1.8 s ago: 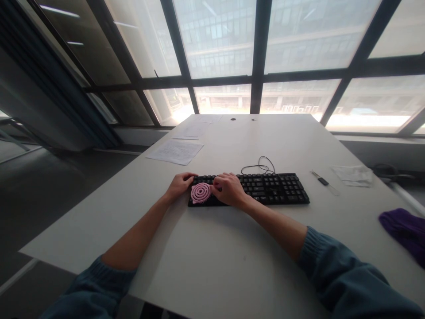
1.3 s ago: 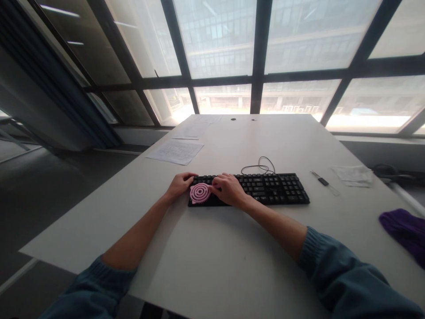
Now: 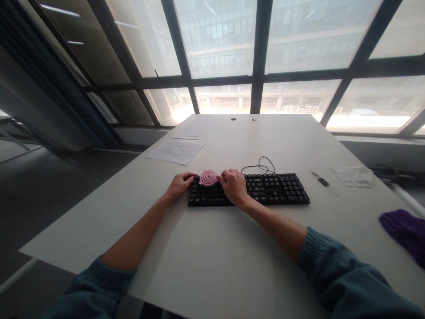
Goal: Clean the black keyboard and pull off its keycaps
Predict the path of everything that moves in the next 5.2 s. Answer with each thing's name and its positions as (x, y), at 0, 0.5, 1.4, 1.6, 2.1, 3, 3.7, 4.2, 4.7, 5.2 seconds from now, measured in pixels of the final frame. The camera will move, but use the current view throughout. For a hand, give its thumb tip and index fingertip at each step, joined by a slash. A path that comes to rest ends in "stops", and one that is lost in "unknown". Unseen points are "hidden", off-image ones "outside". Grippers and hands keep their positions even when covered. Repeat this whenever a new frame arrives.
pink spiral brush: (210, 178) (210, 177) (219, 182) (222, 186) (223, 181) (222, 179) (226, 177) stops
black keyboard: (249, 189) (249, 189) (261, 196) stops
left hand: (196, 178)/(199, 177) (196, 178)/(199, 177) (205, 182)/(207, 177) stops
right hand: (218, 175)/(222, 179) (217, 176)/(221, 179) (229, 183)/(231, 183) (231, 186)/(226, 181) (234, 185)/(230, 183) (235, 186)/(229, 180) (238, 183)/(233, 179) (240, 179)/(234, 176) (239, 179)/(233, 175) (240, 182)/(229, 176)

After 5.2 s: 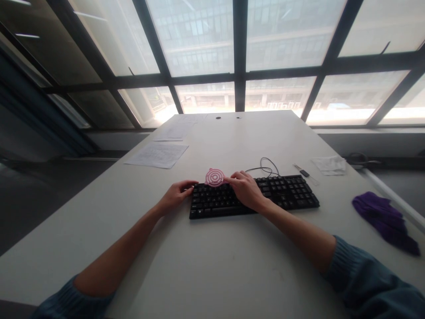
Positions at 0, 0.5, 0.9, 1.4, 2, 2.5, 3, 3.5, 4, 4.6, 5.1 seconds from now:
pink spiral brush: (216, 178) (215, 178) (218, 178) (221, 176) (217, 179) (224, 185) (218, 189) (217, 193) (218, 191) (216, 196) (216, 197)
right hand: (232, 183)/(220, 179) (233, 184)/(219, 179) (233, 183)/(222, 179) (235, 182)/(224, 178) (234, 182)/(221, 178) (244, 185)/(229, 184) (237, 190)/(226, 189) (236, 195)/(227, 196) stops

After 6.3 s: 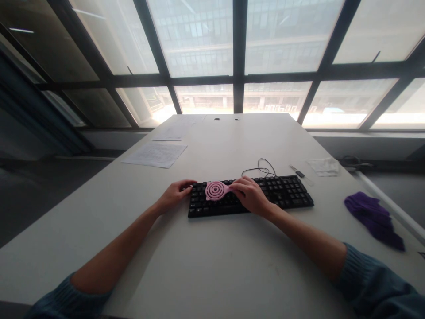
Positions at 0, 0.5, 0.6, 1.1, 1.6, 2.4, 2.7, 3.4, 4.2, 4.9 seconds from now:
pink spiral brush: (216, 190) (217, 191) (217, 191) (218, 191) (220, 187) (225, 185) (223, 192) (226, 185) (220, 197) (216, 198)
left hand: (195, 187)/(198, 183) (195, 187)/(198, 183) (195, 187)/(198, 183) (193, 185)/(196, 181) (210, 214)/(211, 182) (210, 209)/(214, 185) (209, 209)/(213, 191) (209, 210)/(216, 191) (208, 211)/(213, 186) (205, 214)/(209, 184)
right hand: (233, 190)/(228, 191) (233, 189)/(228, 191) (233, 189)/(228, 191) (234, 188)/(229, 190) (237, 185)/(230, 187) (242, 188)/(235, 188) (240, 192)/(233, 194) (241, 189)/(236, 188) (237, 198)/(231, 200) (235, 200)/(226, 202)

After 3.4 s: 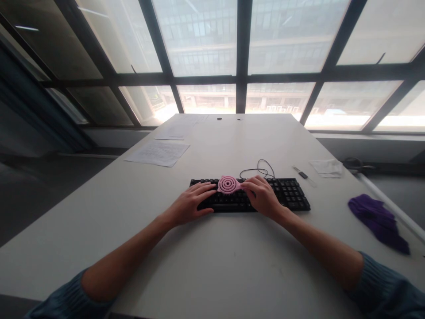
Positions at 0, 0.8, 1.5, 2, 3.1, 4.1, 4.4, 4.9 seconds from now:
pink spiral brush: (229, 184) (223, 196) (220, 197) (215, 203) (227, 181) (231, 178) (230, 179) (225, 185)
left hand: (212, 209)/(219, 190) (211, 210)/(216, 185) (208, 213)/(212, 183) (206, 212)/(212, 183) (211, 210)/(218, 191) (211, 210)/(217, 191) stops
right hand: (245, 188)/(239, 188) (241, 198)/(234, 199) (238, 200)/(230, 201) (234, 205)/(226, 206) (246, 188)/(235, 184) (247, 187)/(237, 182) (246, 187)/(237, 183) (244, 191)/(233, 189)

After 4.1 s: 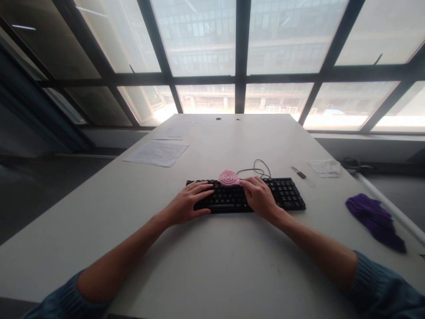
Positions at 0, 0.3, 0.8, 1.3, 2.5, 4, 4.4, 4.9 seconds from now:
pink spiral brush: (230, 178) (229, 179) (223, 185) (223, 186) (221, 191) (226, 181) (228, 180) (225, 183)
right hand: (245, 187)/(236, 182) (245, 187)/(235, 184) (242, 191)/(232, 189) (243, 192)/(232, 190) (239, 194)/(232, 194) (242, 190)/(235, 188) (245, 188)/(237, 184) (242, 192)/(233, 189)

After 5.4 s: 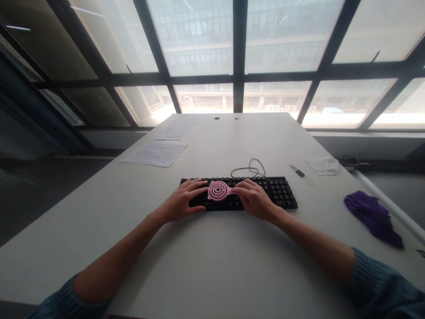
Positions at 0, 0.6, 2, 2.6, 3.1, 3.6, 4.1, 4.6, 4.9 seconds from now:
pink spiral brush: (219, 190) (220, 194) (221, 186) (224, 180) (223, 182) (226, 180) (218, 190) (219, 194) (223, 186)
right hand: (239, 193)/(229, 193) (241, 192)/(228, 192) (238, 195)/(229, 193) (240, 191)/(232, 188) (240, 191)/(232, 189) (243, 188)/(235, 185) (239, 195)/(229, 195) (239, 193)/(229, 194) (243, 188)/(233, 188)

